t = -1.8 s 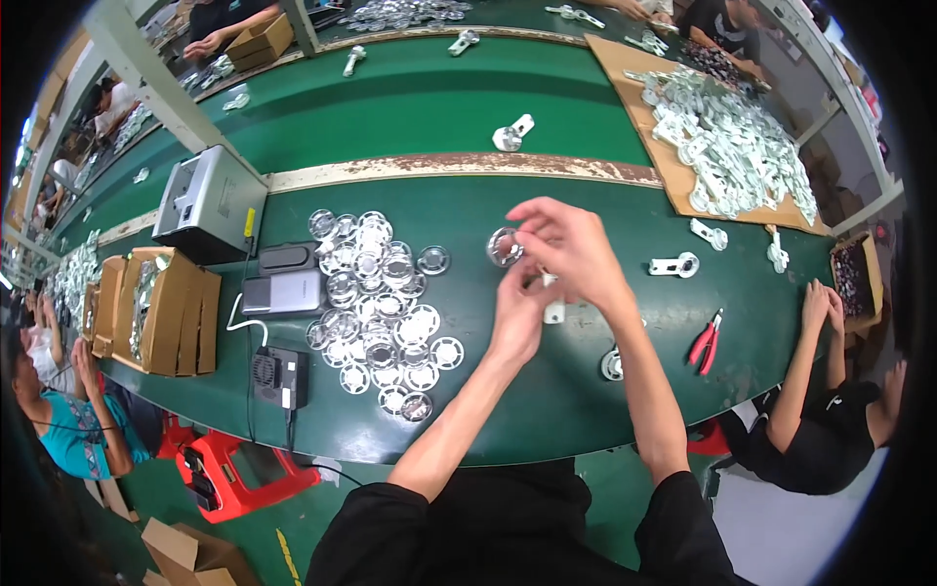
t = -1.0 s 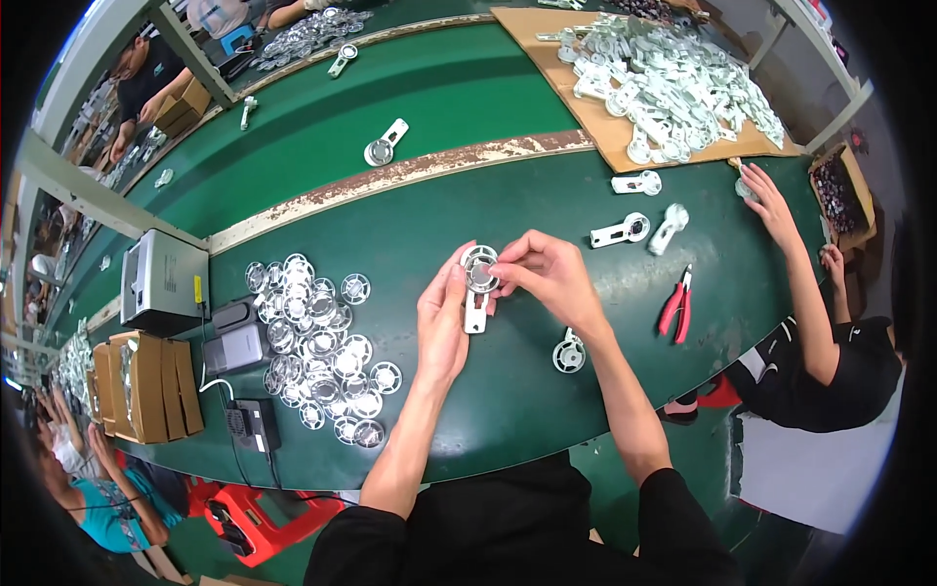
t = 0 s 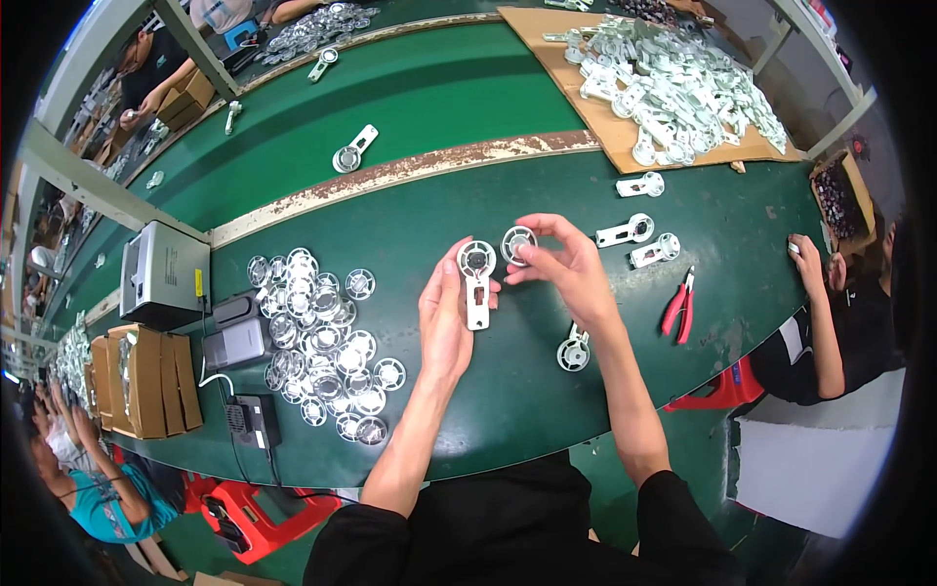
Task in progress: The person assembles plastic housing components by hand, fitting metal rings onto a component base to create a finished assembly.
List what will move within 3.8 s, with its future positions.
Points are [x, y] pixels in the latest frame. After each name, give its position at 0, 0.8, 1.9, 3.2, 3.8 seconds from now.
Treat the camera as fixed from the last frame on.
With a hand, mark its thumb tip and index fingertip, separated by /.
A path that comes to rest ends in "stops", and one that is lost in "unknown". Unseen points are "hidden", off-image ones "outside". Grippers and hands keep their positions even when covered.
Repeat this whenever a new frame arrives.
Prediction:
round metal ring: [518, 245] [506, 271] [503, 275] [488, 273] [492, 273]
white plastic housing: [477, 284] [496, 299] [491, 305] [486, 277] [488, 269]
left hand: [447, 261]/[472, 242] [479, 266]/[502, 252] [487, 274]/[503, 257] [485, 280]/[479, 243] [485, 278]/[486, 246]
right hand: [527, 244]/[519, 226] [517, 263]/[506, 245] [514, 297]/[494, 258] [497, 284]/[495, 244] [497, 284]/[494, 248]

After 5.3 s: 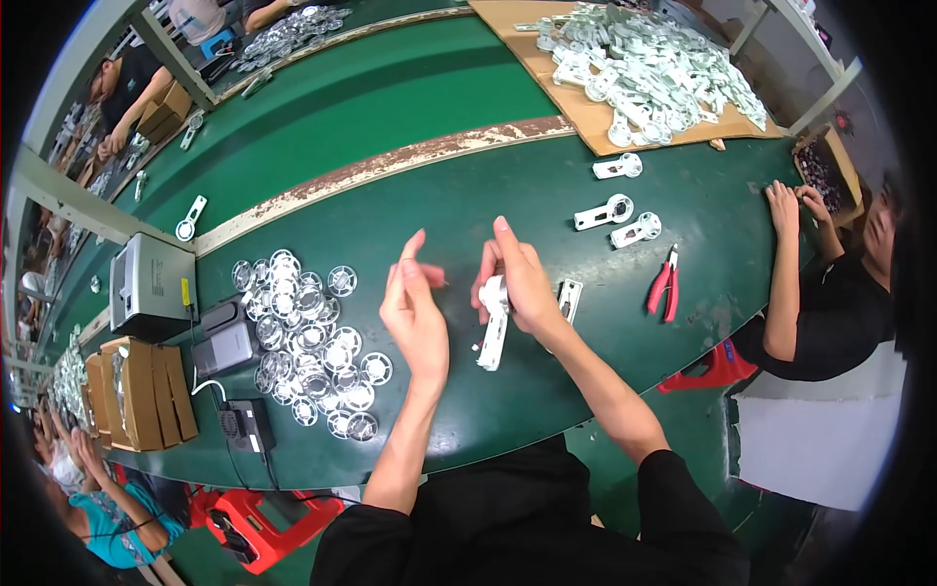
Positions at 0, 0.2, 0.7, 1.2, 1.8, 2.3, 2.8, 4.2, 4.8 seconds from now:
round metal ring: [501, 294] hidden hidden hidden [504, 199] hidden hidden hidden hidden
white plastic housing: [493, 321] [485, 351] [474, 355] [485, 370] [477, 202] [333, 127] stops
left hand: [418, 263]/[431, 238] [442, 261]/[473, 244] [439, 263]/[480, 258] [446, 281]/[482, 275] [389, 257]/[412, 239] [399, 258]/[420, 246] [398, 254]/[420, 245] [414, 258]/[428, 251] [396, 254]/[422, 246]
right hand: [496, 223]/[486, 283] [480, 247]/[465, 308] [476, 260]/[467, 315] [473, 282]/[456, 317] [507, 136]/[492, 182] [624, 65]/[412, 35] [714, 457]/[582, 399] [483, 300]/[425, 247] [610, 250]/[631, 214]

